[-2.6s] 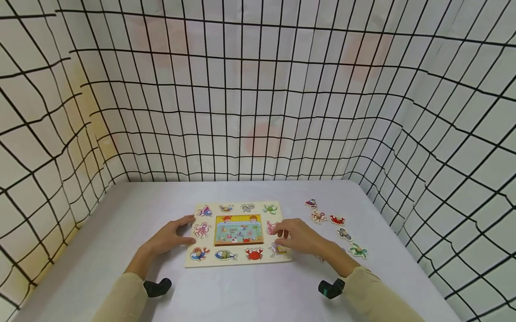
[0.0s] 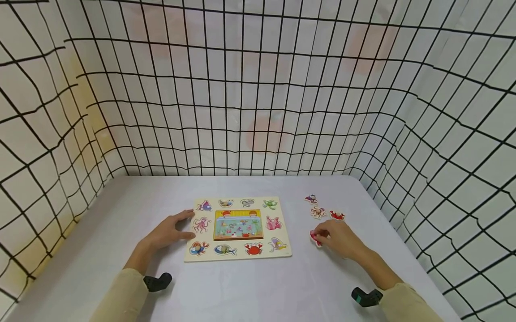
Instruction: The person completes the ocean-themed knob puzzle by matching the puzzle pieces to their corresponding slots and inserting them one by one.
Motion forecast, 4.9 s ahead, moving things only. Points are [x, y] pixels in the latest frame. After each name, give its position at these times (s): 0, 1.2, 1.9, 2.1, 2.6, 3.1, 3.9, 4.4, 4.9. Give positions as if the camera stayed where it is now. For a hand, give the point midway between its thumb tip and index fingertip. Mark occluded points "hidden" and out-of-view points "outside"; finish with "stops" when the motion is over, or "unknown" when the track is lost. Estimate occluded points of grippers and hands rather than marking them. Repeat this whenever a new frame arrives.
pink sea creature puzzle piece: [315, 238] [280, 222] [272, 224] stops
right hand: [318, 236] [283, 222] [274, 222] [273, 223] [273, 224] [273, 224] [276, 223] [283, 221] [294, 221]

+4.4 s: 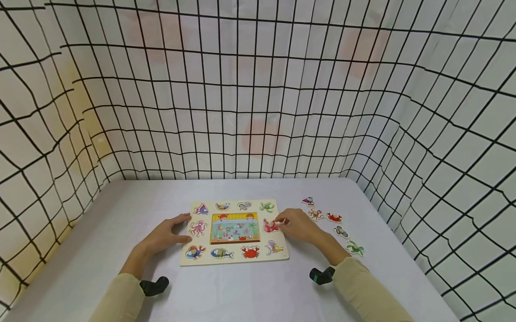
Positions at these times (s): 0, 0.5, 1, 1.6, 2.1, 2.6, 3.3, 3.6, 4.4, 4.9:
yellow and lilac sea creature puzzle piece: [338, 252] [338, 252] [338, 252] [338, 252] [338, 252] [336, 251] [330, 243] [323, 240] [300, 239] [285, 241]
right hand: [280, 224] [291, 223] [308, 227] [329, 238] [341, 249] [337, 251] [331, 241] [323, 239] [300, 236] [287, 239]

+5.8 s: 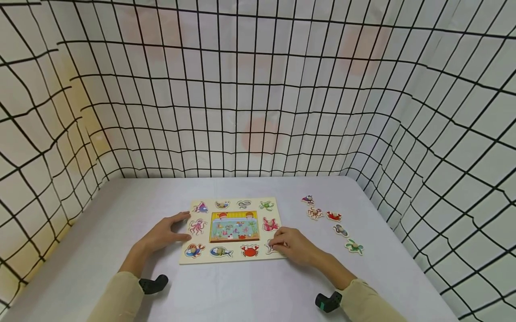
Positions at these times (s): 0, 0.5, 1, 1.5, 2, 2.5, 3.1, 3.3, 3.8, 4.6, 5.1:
gray sea creature puzzle piece: [340, 230] [340, 230] [340, 230] [340, 230] [340, 230] [340, 230] [340, 230] [340, 228] [340, 227] [322, 213] [312, 208]
right hand: [274, 246] [273, 246] [274, 246] [286, 239] [307, 234] [329, 228] [342, 225] [341, 228] [343, 227] [325, 213] [314, 208]

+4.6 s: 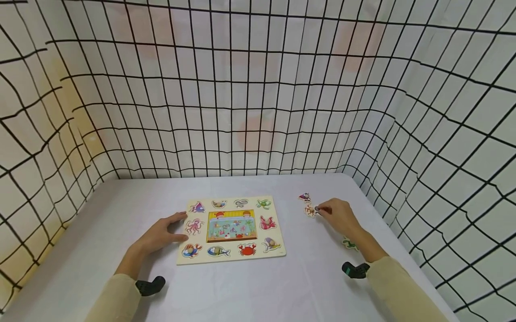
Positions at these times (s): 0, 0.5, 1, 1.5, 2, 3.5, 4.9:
gray sea creature puzzle piece: [318, 210] [308, 206] [296, 205] [284, 203] [271, 203] [240, 205] [241, 205]
right hand: [322, 210] [310, 206] [298, 205] [286, 203] [273, 202] [241, 204] [256, 199]

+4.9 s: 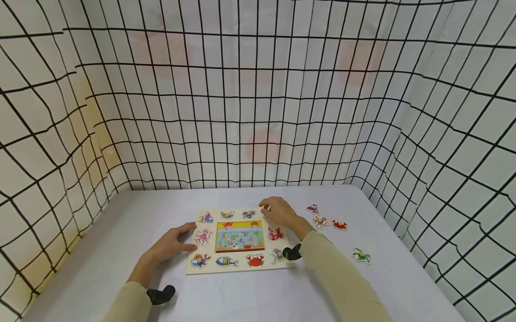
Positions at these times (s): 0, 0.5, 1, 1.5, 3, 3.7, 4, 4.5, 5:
octopus puzzle piece: [320, 222] [320, 222] hidden hidden [318, 220] [302, 214] [288, 213] [257, 214] [221, 225]
right hand: [264, 208] [274, 208] [285, 207] [302, 207] [322, 220] [306, 214] [292, 214] [262, 214] [226, 225]

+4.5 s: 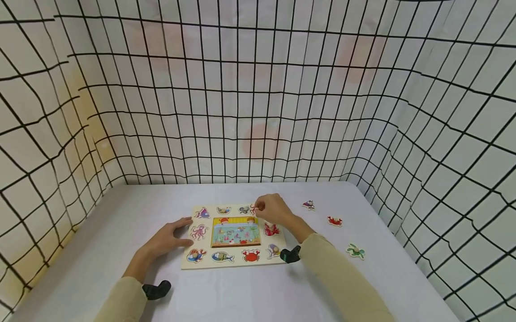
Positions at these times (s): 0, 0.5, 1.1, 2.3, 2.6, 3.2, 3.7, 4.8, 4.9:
octopus puzzle piece: [254, 210] [217, 221] [210, 225] [200, 230] [198, 232] stops
right hand: [259, 210] [223, 221] [215, 223] [208, 228] [205, 229] [202, 230] stops

